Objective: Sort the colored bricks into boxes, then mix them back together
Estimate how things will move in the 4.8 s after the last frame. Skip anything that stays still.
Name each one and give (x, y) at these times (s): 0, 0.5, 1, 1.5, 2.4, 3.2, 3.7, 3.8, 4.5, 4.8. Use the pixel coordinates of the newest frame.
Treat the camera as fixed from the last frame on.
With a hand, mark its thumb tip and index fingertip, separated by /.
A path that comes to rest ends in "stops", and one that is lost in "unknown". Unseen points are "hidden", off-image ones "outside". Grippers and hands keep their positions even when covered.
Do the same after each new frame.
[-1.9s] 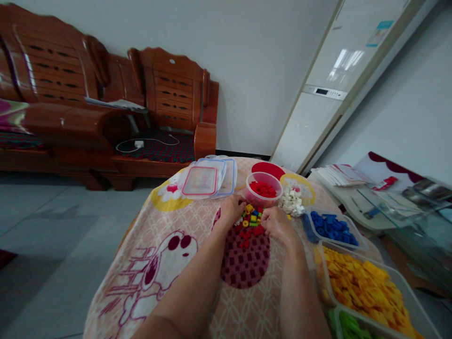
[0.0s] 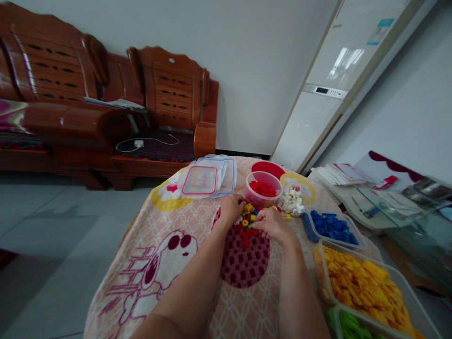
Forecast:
right hand: (253, 226)/(256, 227) (254, 235)/(255, 234) (255, 225)/(256, 226) (275, 194)/(278, 188) (250, 229)/(255, 235) (272, 196)/(274, 195) (261, 214)/(262, 219) (261, 222)/(264, 229) (260, 224)/(264, 221) (260, 227)/(262, 229)

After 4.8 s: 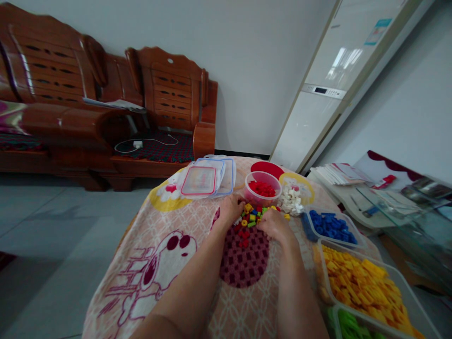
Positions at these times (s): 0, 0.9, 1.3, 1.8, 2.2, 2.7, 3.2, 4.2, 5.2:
right hand: (259, 227)/(261, 229) (277, 204)/(275, 204) (260, 226)/(258, 230) (253, 226)/(253, 224) (252, 218)/(255, 222) (277, 198)/(277, 202) (279, 208)/(277, 212) (285, 212)/(277, 209) (280, 213)/(272, 208)

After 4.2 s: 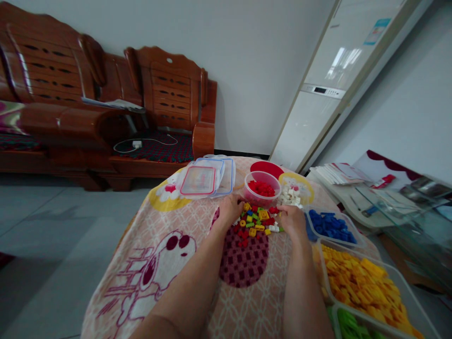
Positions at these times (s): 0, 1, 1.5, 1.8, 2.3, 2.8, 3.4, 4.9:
small red brick: hidden hidden hidden hidden hidden (258, 212) (269, 195) hidden
right hand: (284, 212)/(277, 209) (280, 213)/(271, 208) (270, 220)/(262, 216) (268, 210)/(266, 208) (273, 199)/(271, 196) (260, 213)/(257, 211) (271, 198)/(272, 194) (273, 226)/(270, 227)

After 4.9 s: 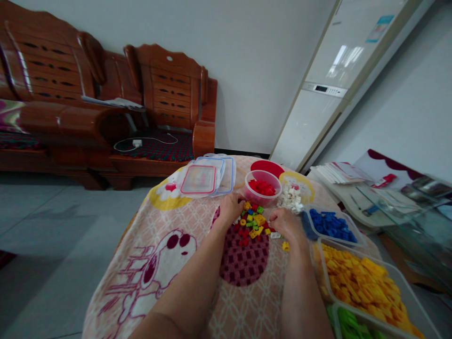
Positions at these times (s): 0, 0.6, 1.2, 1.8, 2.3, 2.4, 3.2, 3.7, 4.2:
yellow square brick: hidden (261, 218) (261, 218) (261, 218) (262, 221) (262, 221) (273, 214) stops
right hand: (273, 225)/(270, 226) (271, 205)/(270, 204) (263, 212)/(263, 211) (265, 218)/(261, 214) (263, 216)/(260, 215) (262, 218)/(261, 216) (277, 211)/(274, 211) (267, 221)/(265, 223) (262, 217)/(263, 218)

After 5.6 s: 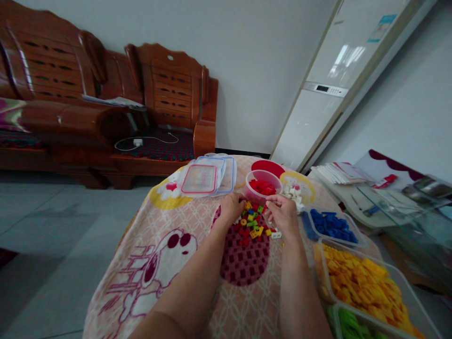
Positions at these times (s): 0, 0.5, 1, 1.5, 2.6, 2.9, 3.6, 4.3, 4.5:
right hand: (267, 202)/(266, 201) (278, 194)/(280, 187) (271, 220)/(266, 226) (275, 230)/(273, 230) (276, 196)/(277, 194) (278, 195)/(281, 189) (274, 228)/(271, 231) (269, 232)/(268, 234) (269, 232)/(268, 234)

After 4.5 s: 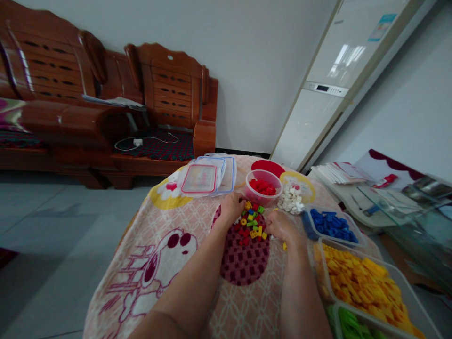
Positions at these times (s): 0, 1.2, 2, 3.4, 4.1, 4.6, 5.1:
right hand: (269, 232)/(267, 234) (276, 196)/(278, 193) (266, 229)/(264, 229) (277, 194)/(278, 191) (262, 240)/(262, 234) (262, 238)/(262, 235) unknown

